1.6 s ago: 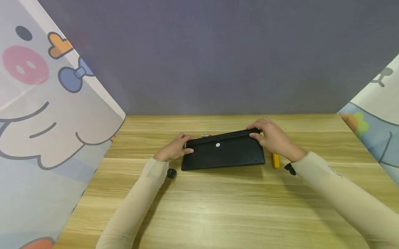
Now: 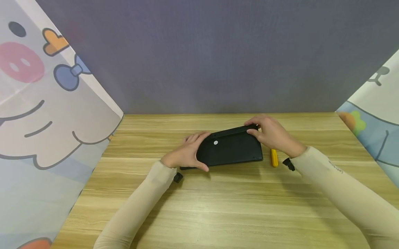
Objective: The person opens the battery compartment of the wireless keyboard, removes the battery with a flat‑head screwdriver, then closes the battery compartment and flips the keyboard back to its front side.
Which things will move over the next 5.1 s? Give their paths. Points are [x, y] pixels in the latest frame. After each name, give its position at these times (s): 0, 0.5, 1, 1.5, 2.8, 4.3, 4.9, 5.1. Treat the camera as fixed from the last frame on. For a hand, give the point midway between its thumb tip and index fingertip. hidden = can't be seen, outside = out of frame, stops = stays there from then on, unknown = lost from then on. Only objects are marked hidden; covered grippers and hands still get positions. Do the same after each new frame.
black wireless keyboard: [221, 148] [222, 148] [222, 148] [222, 146] [215, 130] [205, 128] [204, 130] [203, 133]
left hand: [210, 153] [221, 154] [221, 152] [219, 151] [211, 138] [209, 131] [203, 136] [195, 135]
right hand: [248, 129] [247, 129] [247, 129] [248, 120] [236, 143] [212, 151] [218, 151] [223, 153]

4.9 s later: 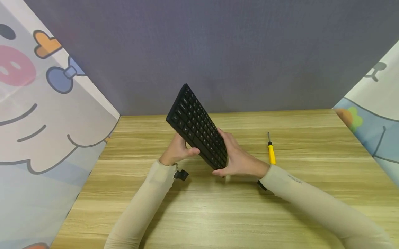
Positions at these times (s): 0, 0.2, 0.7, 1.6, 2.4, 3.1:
black wireless keyboard: [199, 131] [199, 134] [205, 138] [212, 149] stops
left hand: [199, 136] [191, 135] [172, 125] [181, 149] [183, 155] [183, 155]
right hand: [215, 152] [220, 153] [229, 154] [237, 157] [231, 153] [231, 154]

